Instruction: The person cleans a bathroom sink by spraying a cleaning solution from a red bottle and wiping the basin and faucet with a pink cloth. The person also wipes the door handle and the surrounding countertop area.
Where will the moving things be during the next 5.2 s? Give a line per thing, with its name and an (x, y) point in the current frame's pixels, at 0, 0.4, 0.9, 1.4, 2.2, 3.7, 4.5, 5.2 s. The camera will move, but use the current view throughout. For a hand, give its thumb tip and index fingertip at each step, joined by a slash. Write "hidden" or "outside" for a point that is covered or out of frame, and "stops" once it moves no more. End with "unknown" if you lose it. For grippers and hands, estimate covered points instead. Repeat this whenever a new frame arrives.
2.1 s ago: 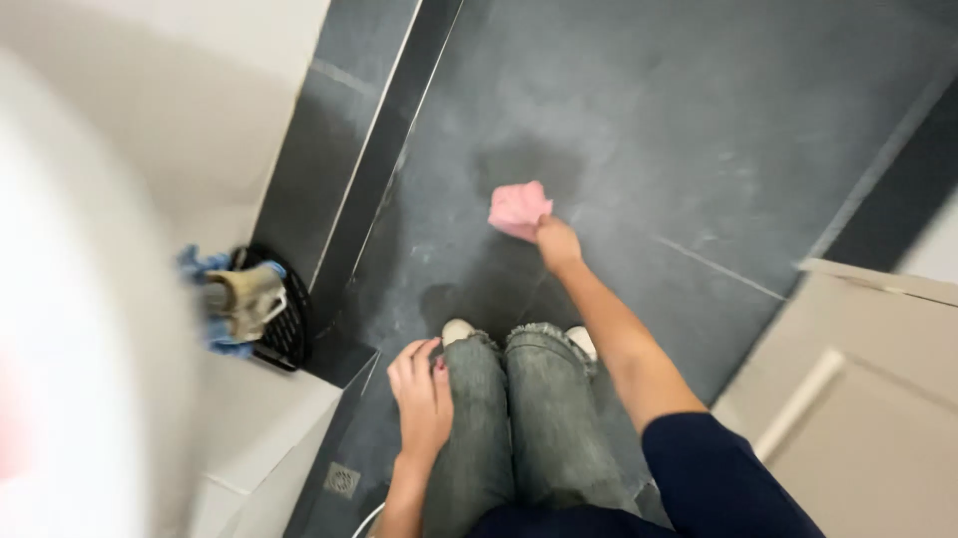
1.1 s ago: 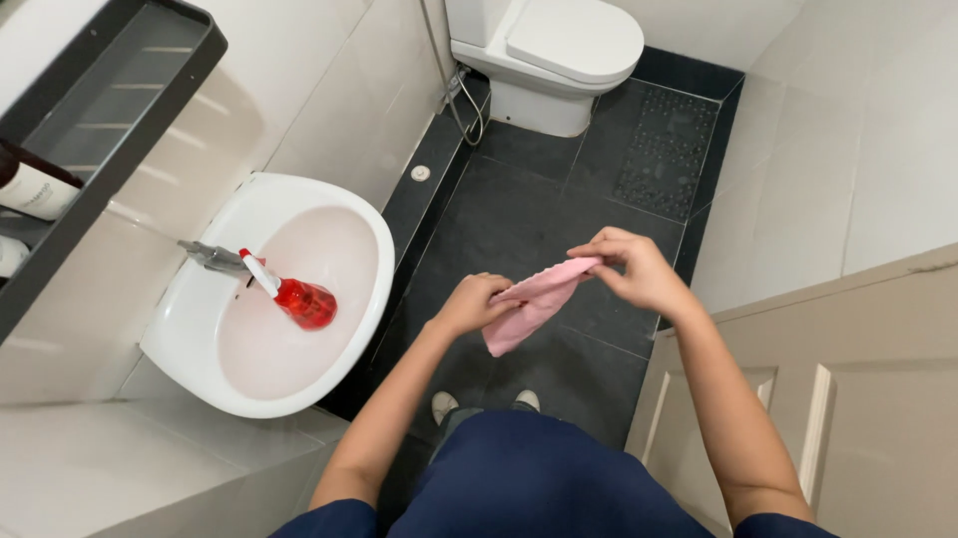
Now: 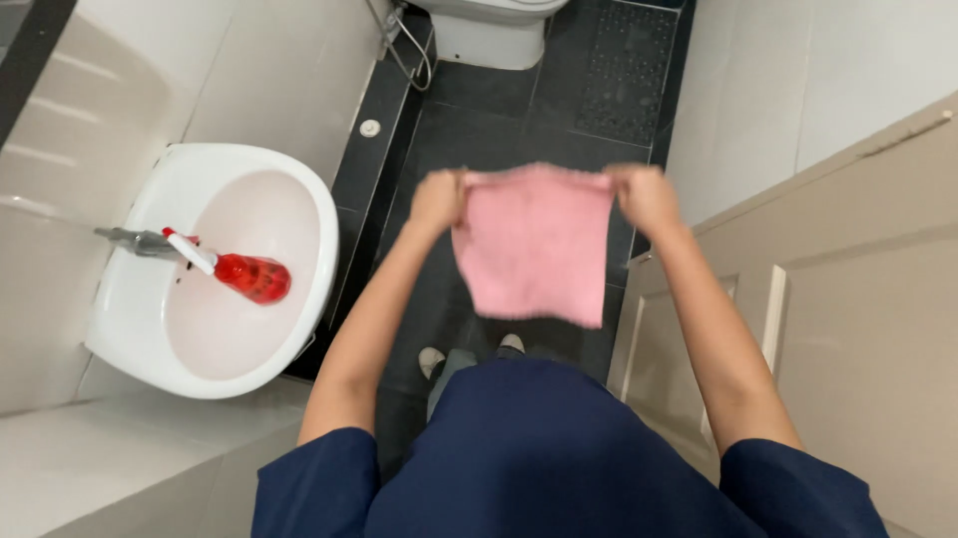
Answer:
pink cloth: (534, 244) (519, 332) (538, 86) (519, 99) (512, 319) (558, 190) (487, 213) (442, 251)
left hand: (465, 177)/(466, 180) (479, 283)/(489, 270) (499, 209)/(518, 169) (475, 199)/(477, 160) (465, 291)/(466, 292) (458, 180)/(507, 178) (380, 241)/(413, 229) (455, 238)/(477, 234)
right hand: (622, 184)/(606, 175) (579, 317)/(583, 307) (637, 187)/(620, 174) (632, 179)/(621, 158) (590, 289)/(589, 287) (589, 170)/(580, 157) (522, 220)/(512, 234) (499, 250)/(484, 242)

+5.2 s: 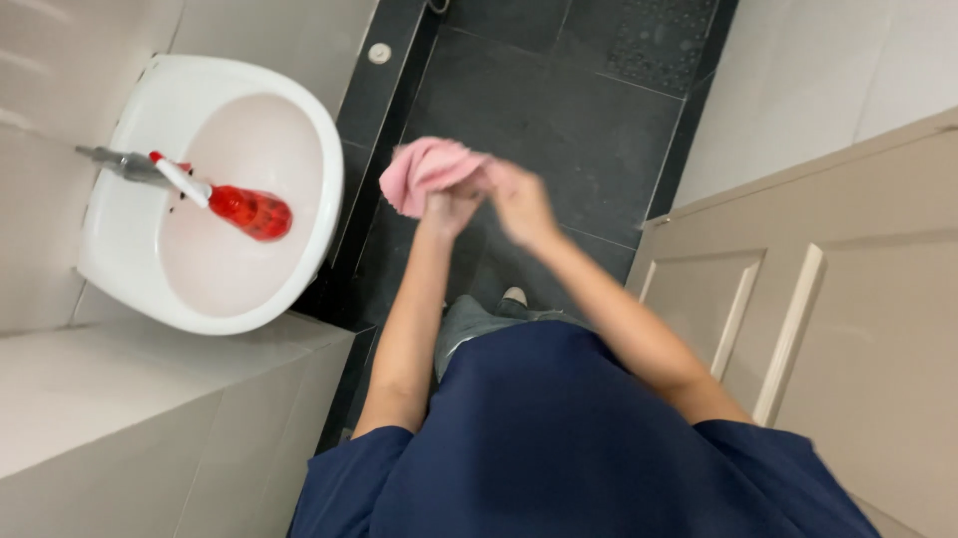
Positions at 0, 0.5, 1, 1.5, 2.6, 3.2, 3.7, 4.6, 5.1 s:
pink cloth: (427, 170) (570, 164) (627, 86) (548, 122) (486, 190) (454, 197) (370, 172) (335, 186) (350, 188)
red spray bottle: (241, 208) (241, 208) (241, 208) (241, 208) (241, 208) (241, 208) (201, 199) (164, 218) (85, 276)
left hand: (443, 157)/(467, 154) (483, 218)/(482, 222) (438, 204)/(456, 200) (423, 180)/(454, 166) (424, 165)/(473, 128) (402, 225)/(415, 203) (233, 214)/(165, 213) (121, 197)/(107, 181) (13, 220)/(40, 210)
right hand: (489, 173)/(473, 163) (585, 134)/(569, 120) (708, 31)/(689, 47) (498, 146)/(488, 140) (472, 175)/(482, 123) (460, 167)/(426, 179) (339, 149)/(309, 157) (373, 161)/(346, 155) (382, 168)/(356, 158)

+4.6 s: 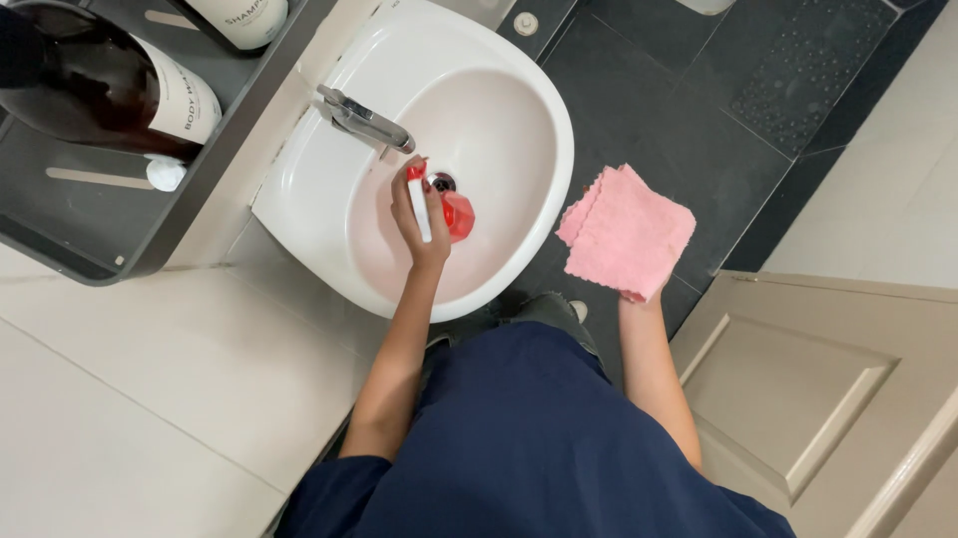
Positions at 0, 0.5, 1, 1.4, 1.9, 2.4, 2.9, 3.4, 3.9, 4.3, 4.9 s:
pink cloth: (627, 232) (636, 237) (637, 237) (632, 234) (641, 247) (618, 201) (586, 191) (452, 185) (420, 323) (511, 246) (444, 251)
red spray bottle: (443, 214) (430, 292) (442, 349) (443, 354) (450, 362) (406, 412) (391, 416) (369, 415) (359, 413) (351, 410) (333, 408)
left hand: (430, 187)/(418, 162) (419, 222)/(431, 210) (446, 263)/(454, 289) (433, 275)/(451, 288) (444, 281)/(456, 302) (363, 353)/(387, 356) (345, 373)/(365, 360) (305, 418)/(321, 373) (291, 417)/(312, 373) (282, 421)/(305, 377) (263, 452)/(278, 386)
right hand: (703, 228)/(659, 206) (699, 235)/(658, 209) (703, 235)/(661, 207) (714, 241)/(674, 207) (711, 206)/(671, 164) (678, 189)/(633, 141) (674, 167)/(600, 133) (419, 190)/(429, 163) (419, 322)/(419, 311) (499, 204)/(500, 211) (406, 290)/(419, 237)

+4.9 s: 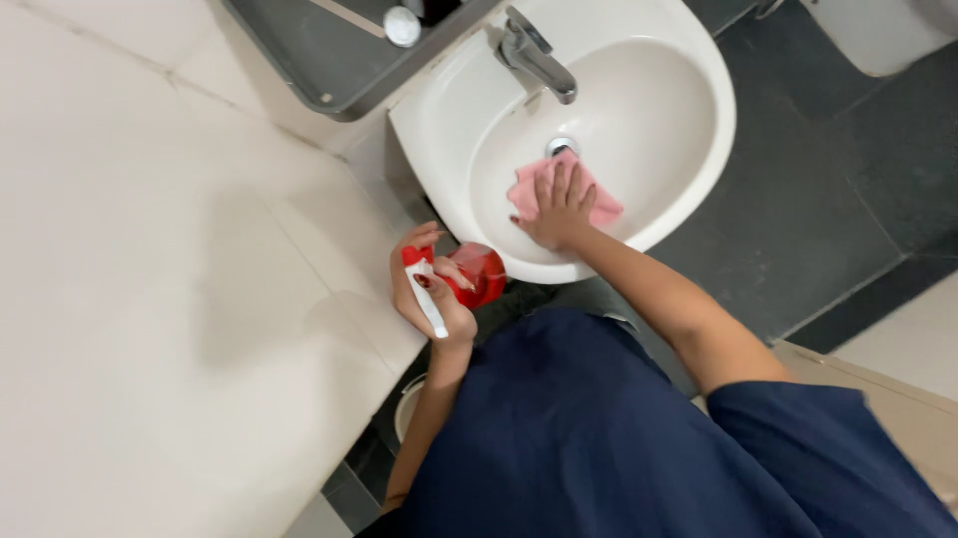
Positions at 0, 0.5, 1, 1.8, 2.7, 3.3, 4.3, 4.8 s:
pink cloth: (563, 191) (465, 196) (470, 91) (448, 124) (533, 134) (473, 85) (501, 219) (592, 67)
red spray bottle: (465, 278) (465, 290) (453, 283) (479, 300) (459, 272) (452, 263) (458, 259) (458, 268)
left hand: (425, 279)/(431, 234) (430, 292)/(444, 247) (408, 298)/(424, 248) (444, 305)/(462, 260) (409, 273)/(422, 231) (417, 270)/(421, 228) stops
right hand: (512, 216)/(542, 170) (461, 242)/(438, 194) (430, 106)/(445, 57) (417, 159)/(399, 113) (542, 134)/(538, 116) (414, 109)/(445, 58) (518, 217)/(505, 207) (567, 114)/(568, 74)

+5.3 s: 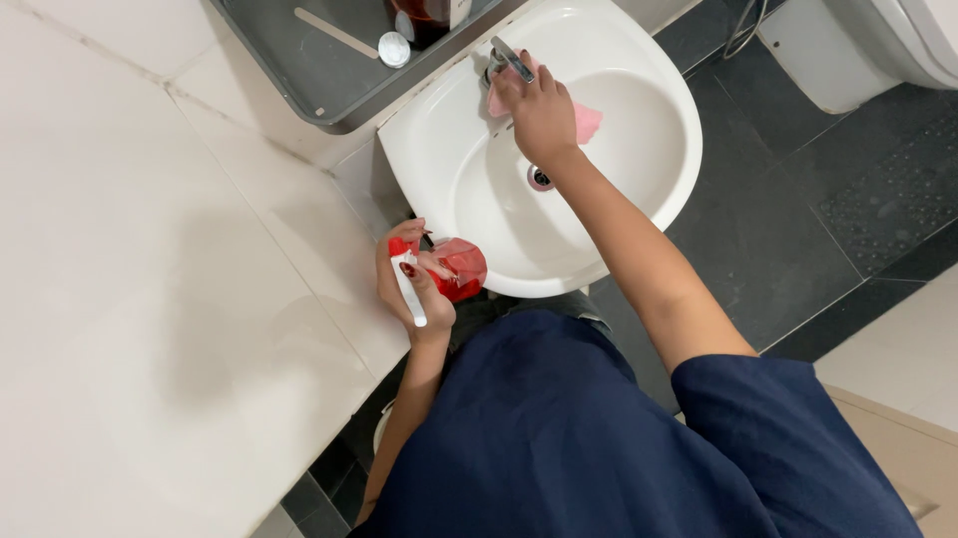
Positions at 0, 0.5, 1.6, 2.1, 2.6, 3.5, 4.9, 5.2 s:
pink cloth: (539, 102) (534, 118) (543, 156) (540, 125) (604, 103) (514, 56) (564, 88) (594, 91)
red spray bottle: (446, 271) (442, 267) (445, 263) (449, 266) (452, 263) (453, 258) (471, 263) (476, 271)
left hand: (410, 268)/(418, 231) (406, 264)/(413, 227) (420, 265)/(425, 230) (428, 265)/(427, 232) (429, 264)/(437, 236) (427, 262)/(433, 227) (443, 275)/(443, 231) (447, 273)/(445, 233)
right hand: (528, 108)/(497, 73) (547, 139)/(527, 98) (567, 116)/(539, 125) (560, 83)/(541, 84) (640, 65)/(626, 76) (507, 23)/outside (568, 125)/(570, 87) (581, 109)/(599, 68)

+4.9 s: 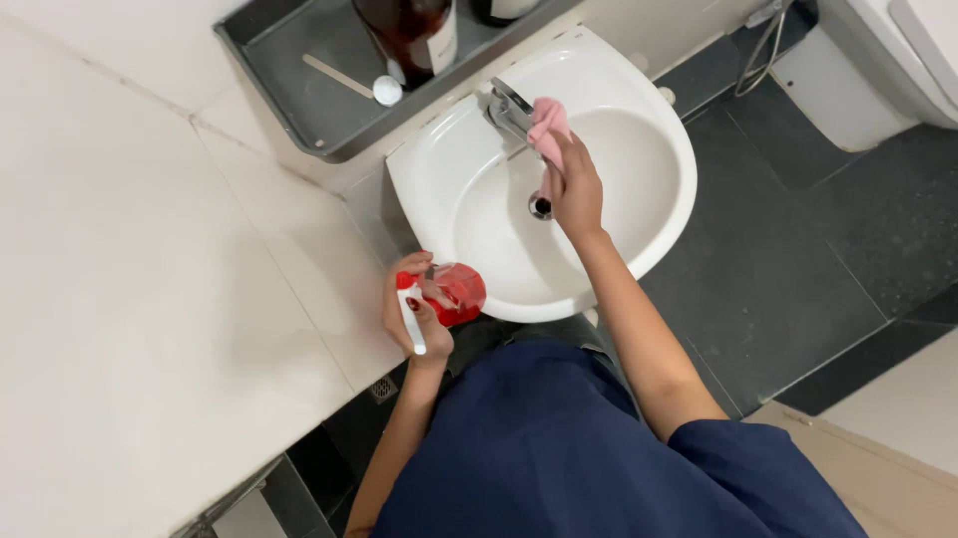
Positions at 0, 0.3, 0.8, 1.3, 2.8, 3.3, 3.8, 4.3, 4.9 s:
pink cloth: (548, 131) (572, 136) (498, 129) (532, 132) (537, 150) (533, 107) (594, 150) (534, 128) (546, 134)
red spray bottle: (446, 294) (451, 302) (442, 302) (435, 295) (427, 297) (440, 296) (436, 292) (435, 293) (445, 284)
left hand: (416, 305)/(423, 263) (421, 303)/(425, 265) (404, 314)/(416, 274) (397, 309)/(406, 276) (400, 306)/(408, 270) (406, 309)/(414, 273) (408, 306)/(415, 267) (409, 308)/(416, 268) (424, 289)/(431, 258)
right hand: (553, 166)/(554, 131) (561, 152)/(575, 116) (484, 168)/(466, 130) (493, 153)/(495, 109) (545, 180)/(528, 141) (543, 97)/(525, 98) (642, 124)/(606, 134) (522, 152)/(525, 134) (517, 169)/(509, 139)

